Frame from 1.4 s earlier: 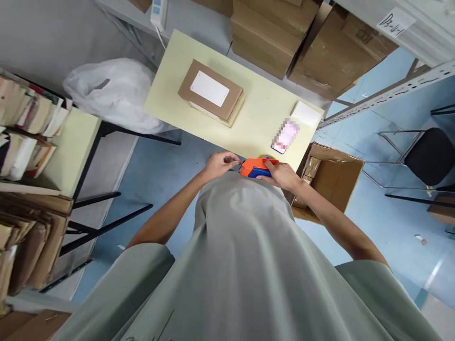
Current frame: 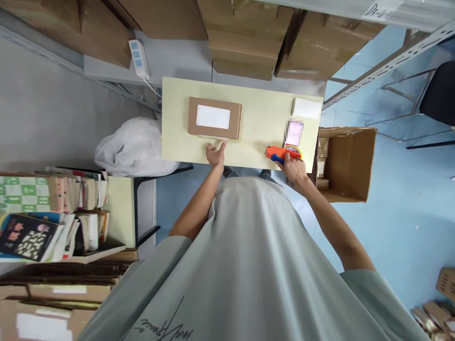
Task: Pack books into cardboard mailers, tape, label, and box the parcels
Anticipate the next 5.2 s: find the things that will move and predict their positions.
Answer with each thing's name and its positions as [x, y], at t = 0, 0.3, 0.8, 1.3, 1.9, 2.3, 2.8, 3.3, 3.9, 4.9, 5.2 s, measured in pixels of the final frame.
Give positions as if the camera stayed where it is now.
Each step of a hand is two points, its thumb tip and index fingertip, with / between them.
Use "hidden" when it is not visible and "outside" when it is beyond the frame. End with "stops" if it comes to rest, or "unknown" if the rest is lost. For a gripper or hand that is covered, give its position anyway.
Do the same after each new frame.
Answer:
orange and blue tape dispenser: [282, 154] [284, 155] [278, 155] [279, 157] [271, 125] [261, 134] [246, 156] [258, 147] [258, 155] [262, 134] [262, 134]
small cardboard mailer box: [215, 118] [214, 120] [221, 117] [227, 118] [234, 120] [229, 125] [223, 129] [221, 128] [219, 132] [218, 130] [215, 128]
left hand: [223, 143]/[218, 143] [233, 137]/[232, 141] [233, 134]/[230, 135] [231, 139]/[226, 136] [231, 143]/[226, 129] [227, 132]/[215, 110] [245, 134]/[228, 108] [239, 143]/[233, 113] [231, 152]/[240, 136] stops
right hand: [277, 160]/[286, 156] [278, 161]/[285, 160] [274, 161]/[279, 156] [278, 165]/[280, 157] [273, 131]/[270, 126] [263, 141]/[260, 136] [251, 161]/[246, 160] [264, 152]/[258, 148] [264, 160]/[255, 155] [265, 141]/[262, 138] [261, 141]/[263, 140]

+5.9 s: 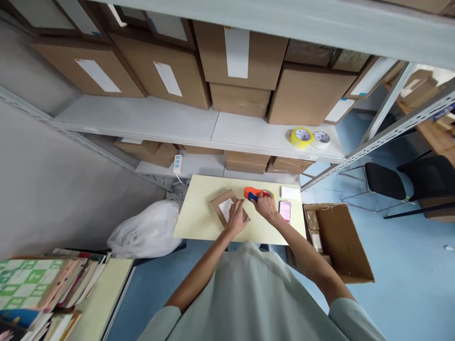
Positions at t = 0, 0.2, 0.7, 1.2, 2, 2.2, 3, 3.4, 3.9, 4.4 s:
orange and blue tape dispenser: [257, 195] [254, 164] [245, 132] stops
small cardboard mailer box: [229, 210] [229, 215] [229, 215] [230, 212] [239, 212] [239, 218] [241, 222] [250, 209] [254, 208] [255, 204]
left hand: [245, 215]/[246, 199] [244, 185]/[244, 168] [221, 162]/[226, 145] [224, 193]/[229, 187] [227, 202]/[224, 208] [224, 211]/[223, 217] [228, 218]/[229, 218] [232, 222]/[233, 216] [247, 209]/[251, 200] [279, 197]/[281, 192]
right hand: [251, 198]/[258, 197] [247, 170]/[253, 168] [248, 137]/[248, 131] [258, 202]/[263, 200] [261, 218]/[256, 220] [260, 218]/[258, 222] [253, 229]/[254, 234] [264, 228]/[265, 215] [293, 205]/[290, 202] [296, 193]/[296, 192]

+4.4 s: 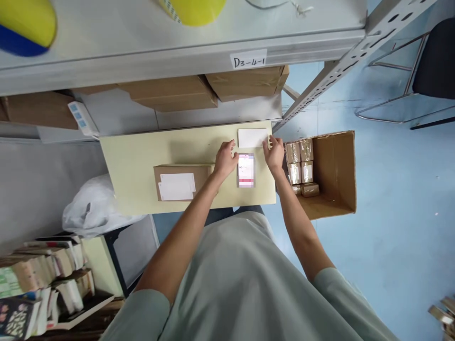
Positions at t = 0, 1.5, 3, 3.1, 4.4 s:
white adhesive label: [253, 137] [244, 135] [208, 153] [214, 162] [237, 192]
right hand: [263, 139]/[267, 135] [240, 142]/[238, 141] [230, 129]/[236, 143] [232, 136]/[235, 148] [247, 184]/[257, 192]

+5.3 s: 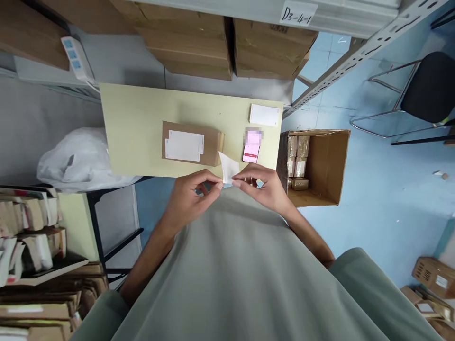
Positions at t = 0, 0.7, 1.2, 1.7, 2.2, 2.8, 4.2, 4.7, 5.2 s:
white adhesive label: [229, 170] [148, 185] [80, 187] [84, 156] [51, 143] [79, 145] [169, 154] [180, 166] [188, 149]
white label backing paper: hidden hidden hidden [63, 156] outside hidden hidden hidden hidden
left hand: [221, 185]/[222, 188] [141, 191]/[146, 195] [73, 193]/[80, 197] [34, 165]/[44, 164] outside unknown
right hand: [232, 180]/[231, 180] [148, 189]/[154, 191] [74, 188]/[89, 192] [77, 161]/[112, 167] [25, 148]/[84, 158] [61, 145]/[111, 155] [193, 157]/[202, 163] [194, 172]/[200, 177] [201, 150]/[207, 159]

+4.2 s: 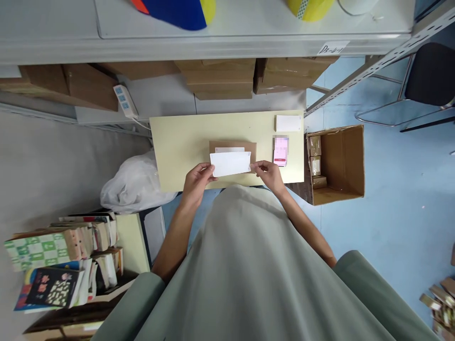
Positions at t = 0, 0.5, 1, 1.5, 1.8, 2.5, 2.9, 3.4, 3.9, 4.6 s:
white adhesive label: [230, 164] [233, 174] [233, 159] stops
left hand: [216, 166]/[213, 167] [222, 175]/[218, 176] [221, 157]/[219, 160] stops
right hand: [250, 164]/[252, 169] [247, 177]/[250, 181] [246, 159]/[249, 166] [248, 157]/[248, 162] [249, 157]/[248, 161] [248, 162]/[248, 166] [247, 147]/[247, 150] [239, 150]/[239, 152] [227, 153]/[229, 156] [224, 153]/[227, 155]

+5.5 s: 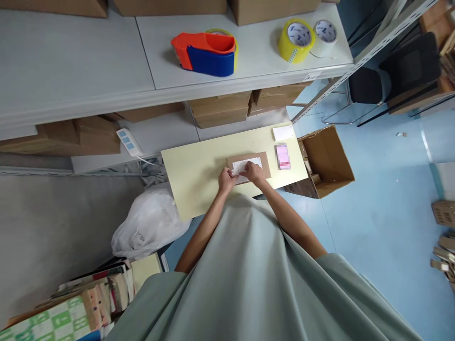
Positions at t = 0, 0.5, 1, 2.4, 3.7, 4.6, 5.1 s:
small cardboard mailer box: [249, 169] [248, 168] [250, 167] [324, 220] [343, 165] [295, 153] [296, 149]
right hand: [242, 174]/[246, 170] [267, 175]/[273, 176] [271, 171]/[269, 171] [341, 213]/[333, 211] [350, 175]/[341, 177] [297, 162]/[296, 163] unknown

